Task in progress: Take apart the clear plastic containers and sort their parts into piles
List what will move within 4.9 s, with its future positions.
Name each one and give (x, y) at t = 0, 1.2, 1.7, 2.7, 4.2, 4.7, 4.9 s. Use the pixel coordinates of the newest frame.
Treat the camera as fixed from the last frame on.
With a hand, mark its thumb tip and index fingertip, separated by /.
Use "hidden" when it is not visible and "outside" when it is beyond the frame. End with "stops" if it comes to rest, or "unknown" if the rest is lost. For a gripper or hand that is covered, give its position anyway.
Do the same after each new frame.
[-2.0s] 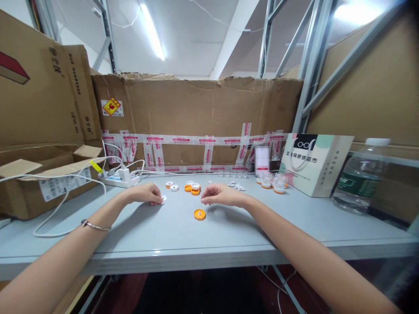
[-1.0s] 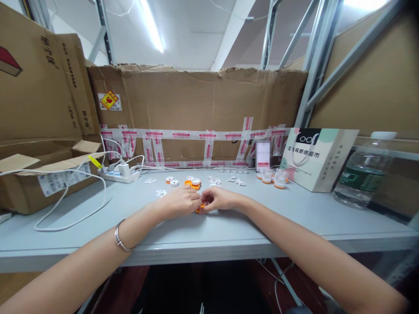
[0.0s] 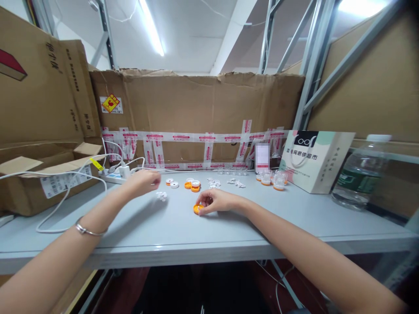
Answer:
orange round container base: (198, 209) (195, 187) (170, 181) stops
orange round container base: hidden hidden hidden (277, 186) (202, 206) hidden hidden
clear plastic cup with white rim: hidden hidden hidden (277, 180) (202, 201) (199, 206) (200, 205)
clear plastic lid: hidden hidden hidden (277, 174) (202, 194) stops
left hand: (158, 185)/(158, 187) (187, 201)/(190, 206) (142, 185)/(143, 186) (149, 177)/(147, 178) (206, 217)/(203, 209) stops
right hand: (200, 215)/(197, 208) (196, 191)/(193, 187) (171, 183)/(171, 180) (268, 172)/(280, 173) (196, 204)/(203, 200) (199, 205)/(195, 201) (195, 205)/(199, 198)

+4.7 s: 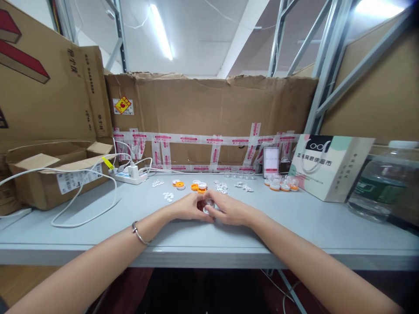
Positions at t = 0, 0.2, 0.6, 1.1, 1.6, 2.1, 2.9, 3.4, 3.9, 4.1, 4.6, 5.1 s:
clear plastic lid: (209, 199) (209, 199) (209, 199) (209, 200) hidden hidden (210, 201) (219, 170) (222, 171) hidden hidden hidden
right hand: (207, 208)/(203, 204) (203, 207)/(207, 201) (209, 207)/(207, 205) (208, 208)/(207, 204) (205, 212)/(206, 208) (206, 208)/(207, 207) (211, 208)/(206, 205) (221, 171)/(223, 168) (220, 171)/(221, 167) (215, 171)/(215, 168) (209, 208)/(208, 205) (205, 206)/(206, 204)

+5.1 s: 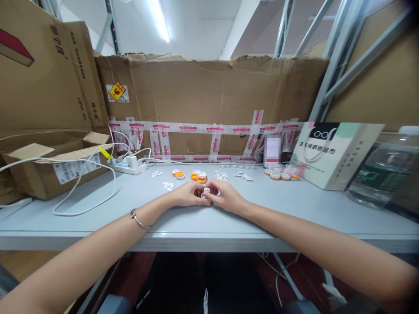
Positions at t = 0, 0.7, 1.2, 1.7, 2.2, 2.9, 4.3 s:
white plastic insert: (207, 191) (206, 192) (209, 186) (213, 177) (208, 176) stops
left hand: (211, 205)/(209, 200) (210, 204)/(205, 202) (210, 204)/(206, 201) (211, 197)/(212, 179) (208, 177)/(210, 174) (205, 178)/(210, 176) (209, 180)/(209, 176)
right hand: (205, 194)/(205, 193) (206, 194)/(204, 194) (209, 190)/(207, 187) (212, 178)/(216, 176) (204, 178)/(214, 176) (209, 173)/(203, 174) (209, 177)/(210, 180)

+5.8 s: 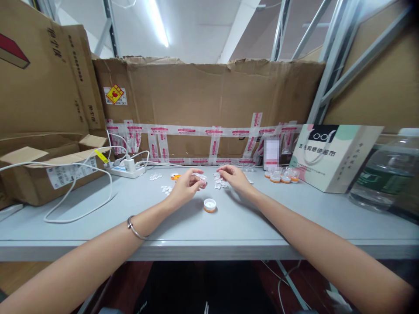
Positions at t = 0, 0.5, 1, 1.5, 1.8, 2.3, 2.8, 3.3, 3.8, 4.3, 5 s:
clear plastic cup with white rim: (209, 203) (209, 203) (209, 203) (209, 203) (209, 203) (209, 203) (209, 203) (209, 203) (209, 203) (211, 202) (214, 183)
white plastic insert: (202, 178) (205, 179) (208, 179) (209, 180) (210, 181) (209, 181) (207, 179) hidden hidden hidden hidden
left hand: (205, 181)/(204, 174) (205, 181)/(207, 178) (205, 182)/(209, 177) (203, 184)/(210, 180) (204, 185)/(209, 182) (203, 182)/(209, 182) (204, 181)/(206, 181) (208, 187)/(209, 181) (210, 194)/(208, 193) (212, 213)/(206, 204) (208, 212)/(209, 206)
right hand: (220, 172)/(216, 172) (207, 178)/(209, 178) (209, 176)/(204, 178) (211, 178)/(205, 179) (212, 176)/(207, 180) (213, 176)/(213, 179) (220, 171)/(219, 174) (233, 171)/(231, 171) (234, 165)/(239, 168) (210, 214)/(211, 204) (215, 190)/(214, 186)

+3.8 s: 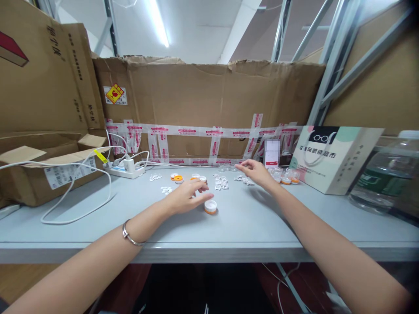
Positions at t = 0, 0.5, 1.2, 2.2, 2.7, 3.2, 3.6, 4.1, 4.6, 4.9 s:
clear plastic cup with white rim: (211, 205) (212, 204) (216, 184) (198, 172) stops
left hand: (212, 195)/(210, 194) (213, 214)/(207, 206) (210, 214)/(210, 207) (212, 213)/(211, 207) (208, 207)/(210, 204) (212, 208)/(209, 207) (210, 209)/(206, 207) (211, 207)/(207, 208) stops
right hand: (235, 166)/(240, 169) (212, 216)/(212, 205) (216, 191)/(215, 187) (195, 173)/(196, 168) (215, 206)/(211, 199) (213, 215)/(210, 206) (212, 216)/(209, 206) (228, 179)/(230, 173) (210, 213)/(208, 205) (210, 210)/(209, 205)

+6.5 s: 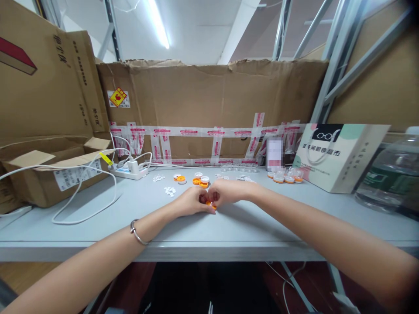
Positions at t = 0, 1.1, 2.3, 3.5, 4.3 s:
orange round container base: (211, 206) (212, 206) (213, 207) (213, 206) (216, 186)
left hand: (217, 213)/(211, 206) (200, 185)/(201, 187) (213, 205)/(207, 205) (160, 180)/(159, 183) (190, 185)/(192, 186)
right hand: (214, 208)/(216, 208) (212, 185)/(211, 186) (215, 216)/(213, 208) (213, 214)/(209, 205) (215, 190)/(215, 186)

